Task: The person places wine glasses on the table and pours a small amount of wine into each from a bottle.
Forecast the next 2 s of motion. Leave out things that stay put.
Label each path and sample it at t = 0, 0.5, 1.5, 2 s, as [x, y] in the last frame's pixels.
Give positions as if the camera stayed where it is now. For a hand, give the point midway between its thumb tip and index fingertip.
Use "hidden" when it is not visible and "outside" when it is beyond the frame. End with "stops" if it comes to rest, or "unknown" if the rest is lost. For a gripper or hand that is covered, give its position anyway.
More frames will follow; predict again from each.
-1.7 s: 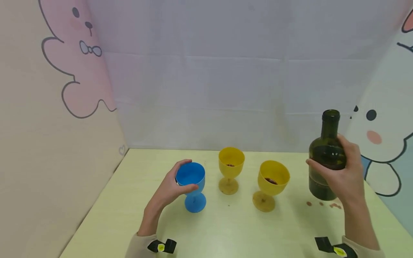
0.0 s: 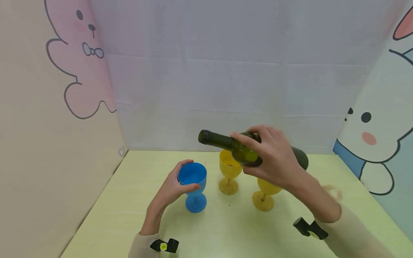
dark green wine bottle: [253, 150] [246, 152] [246, 148] [244, 145]
right hand: [236, 152] [224, 156] stops

